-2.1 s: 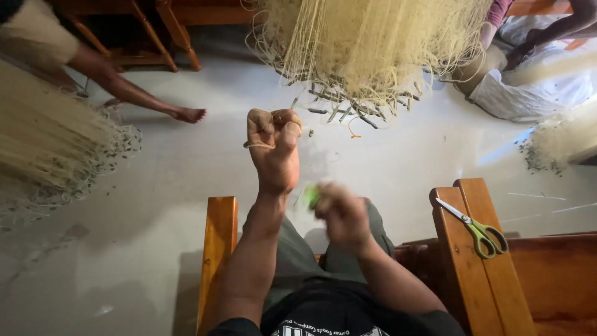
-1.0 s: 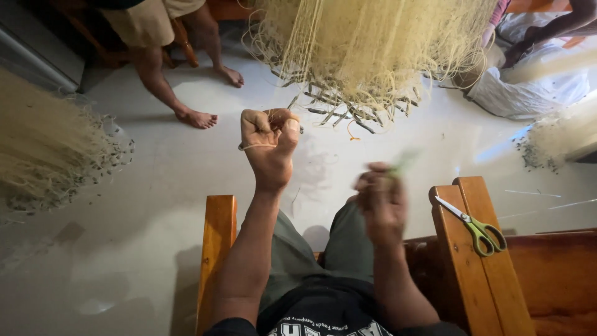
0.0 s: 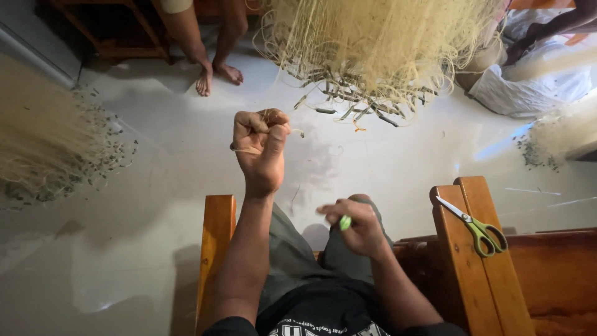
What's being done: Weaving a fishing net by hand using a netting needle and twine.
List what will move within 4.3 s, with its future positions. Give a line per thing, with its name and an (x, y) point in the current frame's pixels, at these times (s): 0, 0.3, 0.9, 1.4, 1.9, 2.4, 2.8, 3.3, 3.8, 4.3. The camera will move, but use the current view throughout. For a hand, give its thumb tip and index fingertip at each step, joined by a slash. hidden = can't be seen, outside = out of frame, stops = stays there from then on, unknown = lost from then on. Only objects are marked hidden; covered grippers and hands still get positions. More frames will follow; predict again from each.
green netting needle: (345, 223) (339, 259) (300, 121) (485, 152) (321, 217) (324, 241) (313, 112) (337, 158) (345, 187) (332, 211)
cream cord with sinker weights: (257, 147) (254, 151) (267, 150) (252, 136) (250, 134) (253, 144) (257, 143) (267, 139) (263, 137) (248, 158)
left hand: (285, 126)/(262, 135) (288, 129)/(259, 135) (272, 119)/(264, 133) (258, 110)/(259, 121) (287, 115)/(252, 124) (294, 128)/(258, 130) (259, 111)/(254, 128) (290, 116)/(283, 132) (280, 115)/(265, 128) (249, 134)/(245, 133)
right hand: (328, 218)/(318, 212) (334, 262)/(317, 227) (302, 135)/(312, 96) (467, 161)/(463, 147) (312, 221)/(308, 228) (325, 262)/(304, 220) (323, 111)/(323, 96) (313, 153)/(311, 125) (336, 199)/(331, 186) (327, 206)/(314, 200)

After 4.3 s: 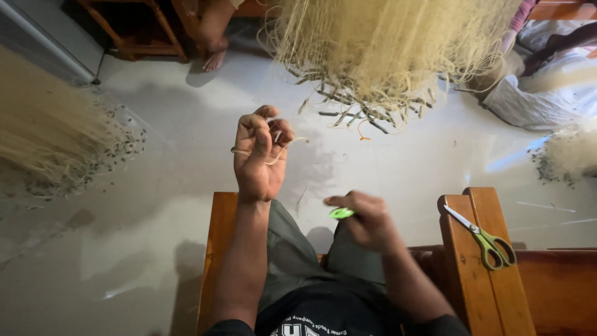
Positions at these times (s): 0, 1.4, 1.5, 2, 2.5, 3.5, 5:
green netting needle: (342, 214) (290, 167) (343, 171) (354, 187) (329, 125) (417, 103) (328, 202)
cream cord with sinker weights: (263, 156) (276, 160) (273, 154) (263, 154) (254, 155) (258, 157) (264, 159)
left hand: (266, 133)/(262, 132) (285, 140)/(289, 142) (287, 133)/(289, 138) (289, 133)/(277, 140) (265, 129)/(266, 142) (280, 134)/(274, 137) (300, 137)/(271, 140)
right hand: (338, 209)/(325, 201) (306, 153)/(302, 142) (323, 162)/(318, 147) (347, 198)/(343, 192) (341, 126)/(339, 120) (404, 114)/(398, 142) (317, 205)/(292, 191)

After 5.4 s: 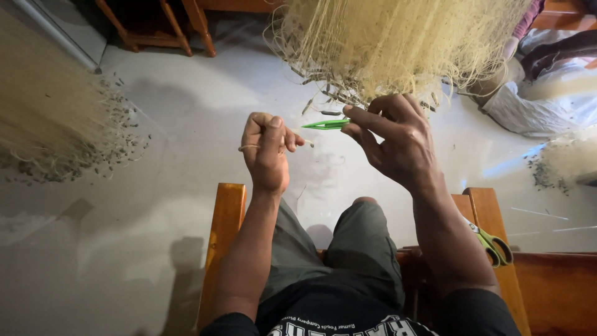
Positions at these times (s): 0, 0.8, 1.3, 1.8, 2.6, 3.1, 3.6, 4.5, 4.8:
green netting needle: (334, 124) (365, 152) (367, 154) (330, 227) (335, 220) (327, 119) (312, 129) (354, 194) (348, 223)
cream cord with sinker weights: (263, 146) (282, 138) (270, 137) (279, 136) (272, 145) (267, 142) (294, 143) (285, 145) (285, 142)
left hand: (278, 120)/(276, 132) (304, 113)/(303, 126) (289, 110)/(285, 124) (310, 113)/(291, 127) (313, 136)/(289, 128) (285, 116)/(282, 128) (323, 124)/(317, 134) (314, 128)/(305, 136) (322, 126)/(302, 136)
right hand: (346, 124)/(347, 114) (344, 144)/(340, 135) (359, 171)/(358, 163) (312, 218)/(304, 214) (337, 237)/(322, 201) (341, 119)/(342, 110) (321, 133)/(324, 107) (339, 202)/(334, 192) (330, 224)/(323, 221)

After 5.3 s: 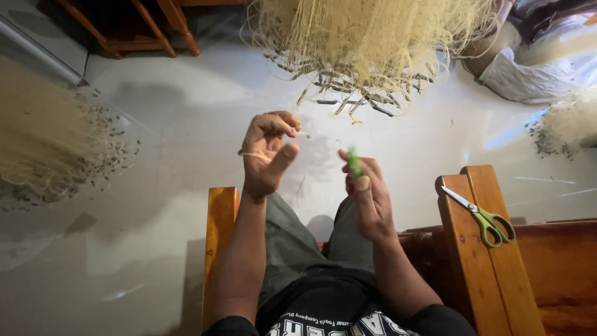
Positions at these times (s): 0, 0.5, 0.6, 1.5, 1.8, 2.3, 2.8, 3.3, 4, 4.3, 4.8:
green netting needle: (354, 163) (306, 152) (332, 153) (333, 166) (321, 162) (301, 152) (288, 148) (292, 151) (307, 159) (310, 163) (310, 166)
green-handled scissors: (479, 215) (479, 215) (479, 215) (479, 215) (479, 215) (479, 215) (483, 215) (487, 214) (362, 157) (357, 150) (360, 149)
cream cord with sinker weights: (263, 153) (274, 157) (268, 154) (264, 154) (276, 164) (267, 157) (258, 156) (262, 162) (277, 169) (279, 173) (279, 176)
left hand: (296, 145)/(289, 133) (307, 156)/(303, 137) (294, 147)/(295, 132) (302, 160)/(278, 130) (311, 176)/(303, 138) (271, 137)/(290, 141) (261, 133)/(279, 137) (266, 139)/(287, 144) (286, 152)/(304, 154) (289, 155)/(307, 159) (290, 158)/(308, 162)
right hand: (364, 179)/(343, 156) (319, 161)/(318, 144) (346, 160)/(341, 142) (347, 173)/(334, 170) (332, 170)/(327, 164) (343, 170)/(343, 155) (506, 228)/(500, 218) (494, 236)/(499, 222) (368, 166)/(373, 144) (364, 159)/(368, 137) (364, 153)/(370, 135)

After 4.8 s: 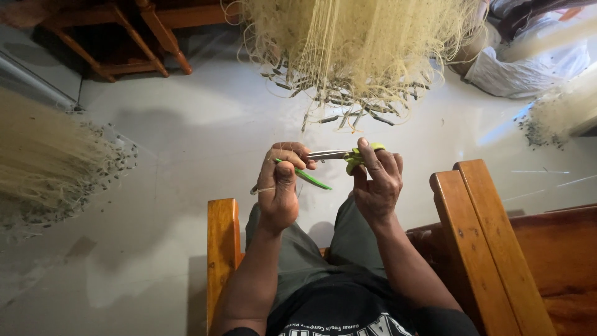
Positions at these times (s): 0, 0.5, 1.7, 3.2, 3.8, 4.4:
green netting needle: (303, 175) (304, 175) (268, 167) (373, 177) (391, 178) (386, 167)
green-handled scissors: (350, 155) (352, 155) (476, 209) (483, 209) stops
cream cord with sinker weights: (273, 187) (273, 186) (251, 158) (280, 171) (294, 167) (298, 148)
left hand: (283, 168)/(301, 171) (281, 166)/(301, 170) (225, 135)/(240, 134) (251, 153)/(272, 138) (232, 136)/(246, 118) (226, 153)/(225, 146)
right hand: (356, 159)/(360, 141) (361, 158)/(361, 142) (484, 222)/(488, 205) (356, 173)/(340, 168) (368, 161)/(361, 153) (355, 161)/(361, 151)

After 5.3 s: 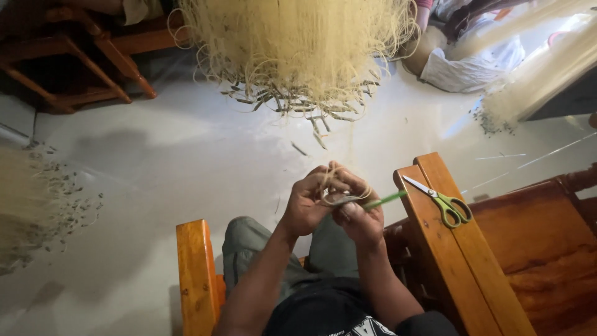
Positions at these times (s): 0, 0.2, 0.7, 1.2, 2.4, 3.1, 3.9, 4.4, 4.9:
green netting needle: (378, 203) (407, 207) (445, 198) (433, 162) (470, 175) (454, 165) (472, 195) (585, 187) (590, 186)
pale yellow fishing net: (294, 49) (294, 49) (294, 49) (294, 49) (294, 49) (294, 49) (294, 49) (297, 40) (257, 38)
cream cord with sinker weights: (338, 191) (364, 195) (416, 185) (337, 160) (371, 156) (362, 159) (457, 169) (582, 171) (576, 168)
left hand: (349, 195)/(349, 186) (350, 190)/(353, 185) (312, 140)/(324, 131) (295, 170)/(283, 158) (327, 149)/(319, 139) (321, 170)/(312, 157) (324, 78)/(304, 76) (219, 18)/outside (305, 135)/(301, 128)
right hand: (349, 205)/(340, 169) (369, 192)/(366, 184) (410, 176)/(409, 171) (421, 146)/(412, 142) (470, 155)/(457, 145) (450, 147)/(440, 137) (455, 173)/(439, 162) outside outside

